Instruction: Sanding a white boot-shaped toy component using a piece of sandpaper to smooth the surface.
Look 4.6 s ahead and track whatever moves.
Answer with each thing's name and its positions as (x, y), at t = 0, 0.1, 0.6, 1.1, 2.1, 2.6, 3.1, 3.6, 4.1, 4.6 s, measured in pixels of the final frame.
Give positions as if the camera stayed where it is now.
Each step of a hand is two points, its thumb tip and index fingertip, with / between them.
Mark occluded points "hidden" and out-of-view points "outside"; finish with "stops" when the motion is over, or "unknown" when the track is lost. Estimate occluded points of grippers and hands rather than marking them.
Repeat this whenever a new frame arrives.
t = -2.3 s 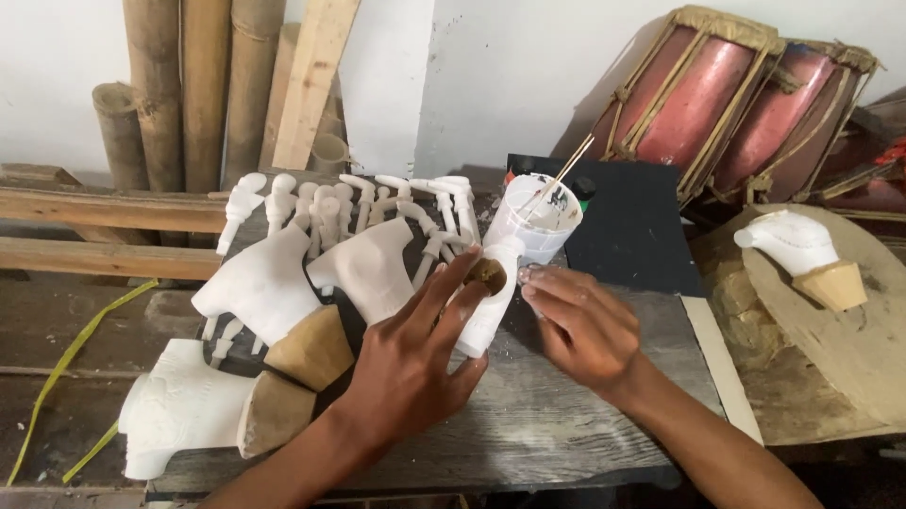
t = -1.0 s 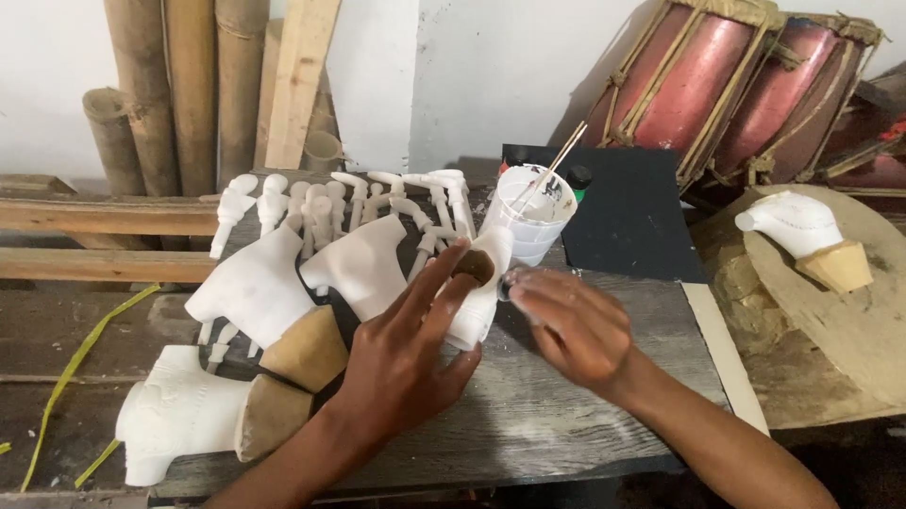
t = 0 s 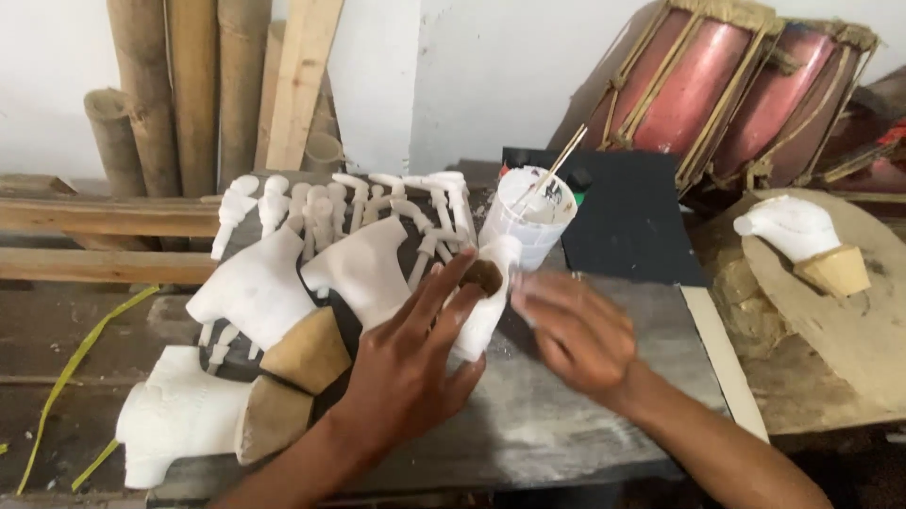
small grey-blue piece of sandpaper: (515, 287) (517, 287) (524, 280) (520, 270) (516, 290) (517, 292) (519, 280) (519, 272) (518, 271) (498, 323)
right hand: (531, 292)/(524, 293) (532, 298)/(522, 299) (527, 299)/(523, 299) (529, 315)/(525, 312) (524, 340)/(515, 324) (528, 324)/(521, 318) (527, 327)/(519, 314) (533, 303)/(524, 303) (523, 317)/(522, 305) (504, 346)/(499, 348)

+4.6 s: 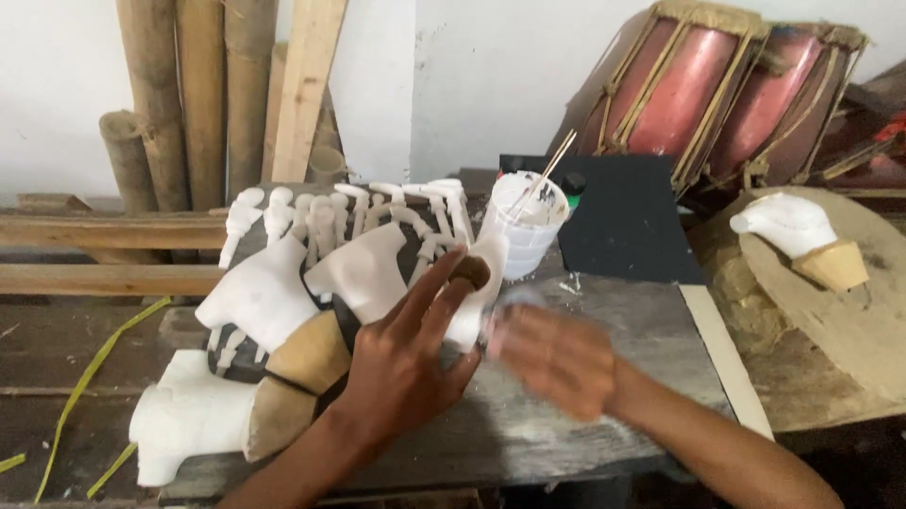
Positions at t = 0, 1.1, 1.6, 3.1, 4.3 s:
small grey-blue piece of sandpaper: (493, 322) (513, 293) (531, 313) (483, 345) (484, 348)
left hand: (468, 339)/(472, 283) (458, 338)/(468, 277) (434, 319)/(490, 273) (388, 324)/(482, 263) (388, 331)/(485, 273)
right hand: (499, 345)/(493, 346) (512, 296)/(508, 279) (548, 299)/(543, 281) (478, 353)/(470, 343) (482, 353)/(471, 343)

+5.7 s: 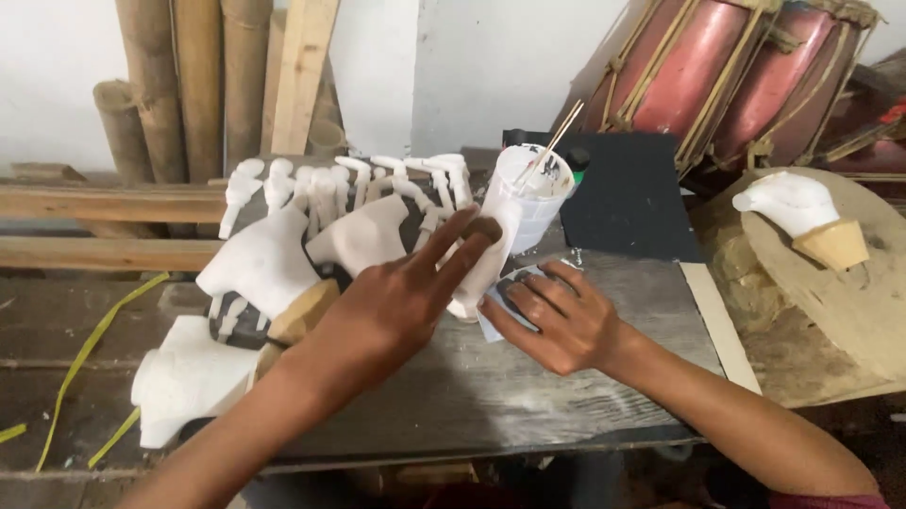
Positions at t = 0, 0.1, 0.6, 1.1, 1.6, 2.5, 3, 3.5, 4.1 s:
small grey-blue piece of sandpaper: (500, 305) (488, 317) (490, 315) (491, 313) (496, 313) (482, 321) (483, 324) (495, 309) (485, 321)

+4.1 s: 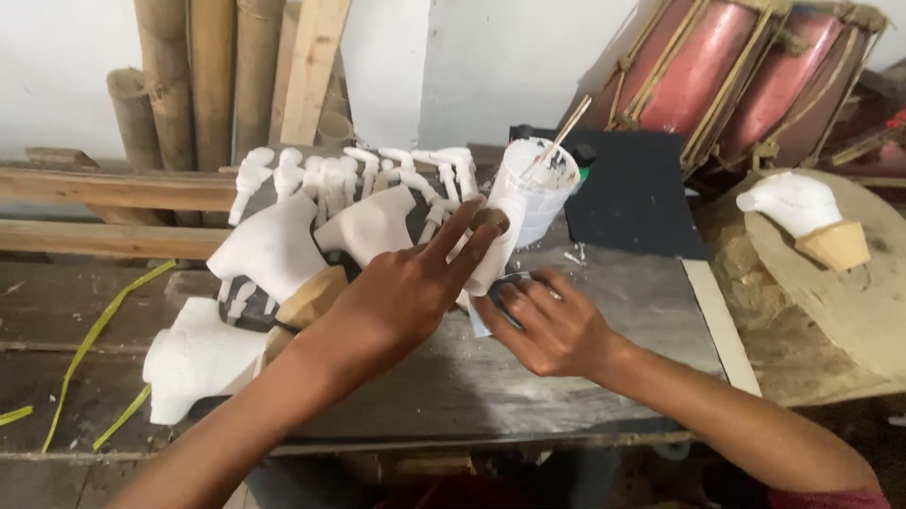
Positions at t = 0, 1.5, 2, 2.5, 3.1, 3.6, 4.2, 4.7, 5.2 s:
small grey-blue piece of sandpaper: (488, 310) (500, 303) (543, 291) (531, 240) (517, 281) (515, 284) (510, 291) (517, 287) (509, 299)
left hand: (410, 280)/(494, 227) (412, 276)/(494, 220) (470, 281)/(491, 222) (435, 271)/(489, 216) (408, 278)/(490, 234) (407, 274)/(496, 231) (407, 282)/(494, 233) (414, 282)/(496, 231) (407, 280)/(500, 233)
right hand: (486, 308)/(476, 294) (489, 302)/(479, 292) (538, 285)/(532, 282) (536, 252)/(516, 240) (510, 289)/(508, 285) (506, 296)/(504, 291) (503, 302)/(500, 296) (508, 297)/(509, 290) (503, 304)/(501, 299)

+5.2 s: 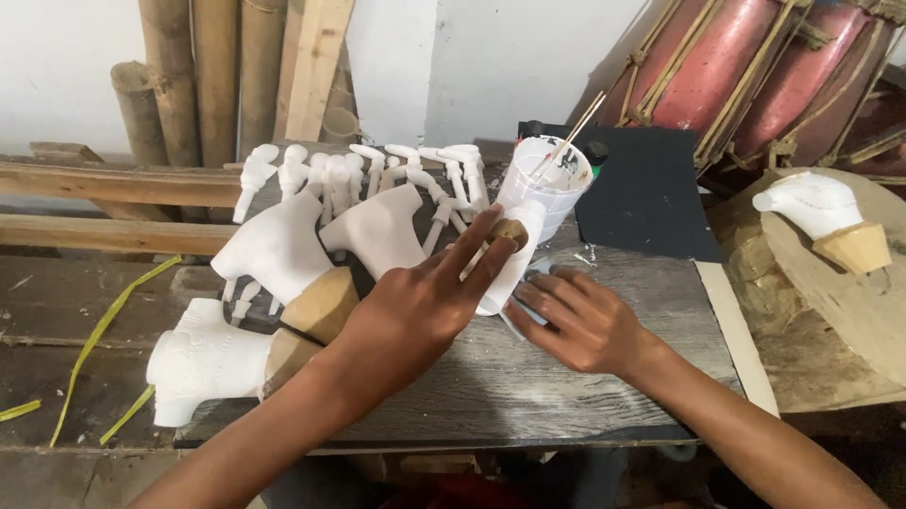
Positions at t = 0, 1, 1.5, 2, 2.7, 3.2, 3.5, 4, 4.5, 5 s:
small grey-blue piece of sandpaper: (518, 304) (532, 292) (526, 303) (509, 316) (499, 321) (509, 305) (500, 306) (504, 302) (519, 289) (522, 289)
left hand: (414, 283)/(511, 237) (417, 279)/(510, 237) (413, 285)/(516, 241) (411, 282)/(514, 239) (412, 282)/(513, 238) (417, 278)/(506, 226) (408, 277)/(504, 218) (427, 276)/(506, 219) stops
right hand: (512, 309)/(510, 304) (508, 310)/(512, 305) (512, 321)/(505, 310) (505, 320)/(500, 313) (502, 317)/(499, 311) (505, 305)/(501, 300) (500, 296)/(499, 297) (498, 301)/(498, 295) (509, 287)/(507, 286) (506, 293)/(507, 292)

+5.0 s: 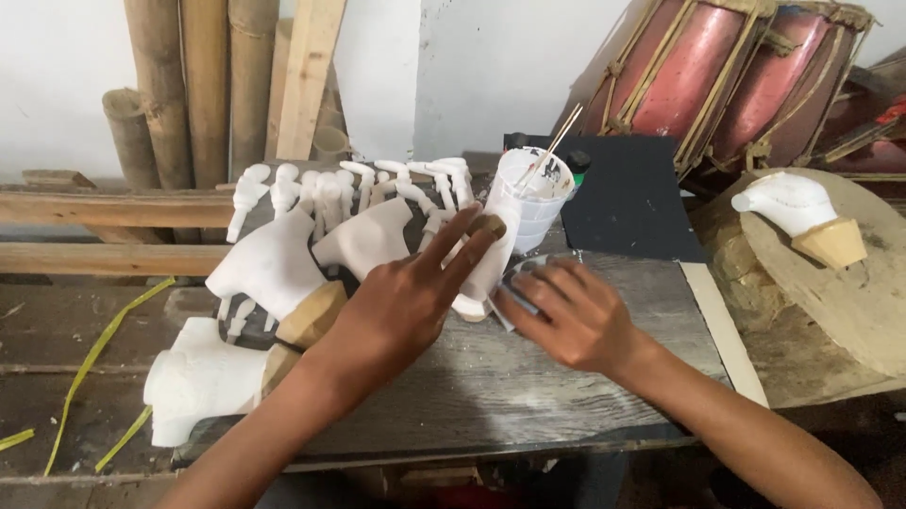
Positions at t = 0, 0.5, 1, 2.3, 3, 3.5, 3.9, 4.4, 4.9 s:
small grey-blue piece of sandpaper: (511, 294) (506, 306) (497, 316) (512, 288) stops
right hand: (496, 299)/(497, 298) (503, 309)/(493, 304) (496, 313)/(487, 310) (501, 292)/(504, 287) (498, 297)/(499, 290) (497, 302)/(493, 306) (494, 298)/(494, 297) (510, 283)/(503, 288) (500, 293)/(500, 295)

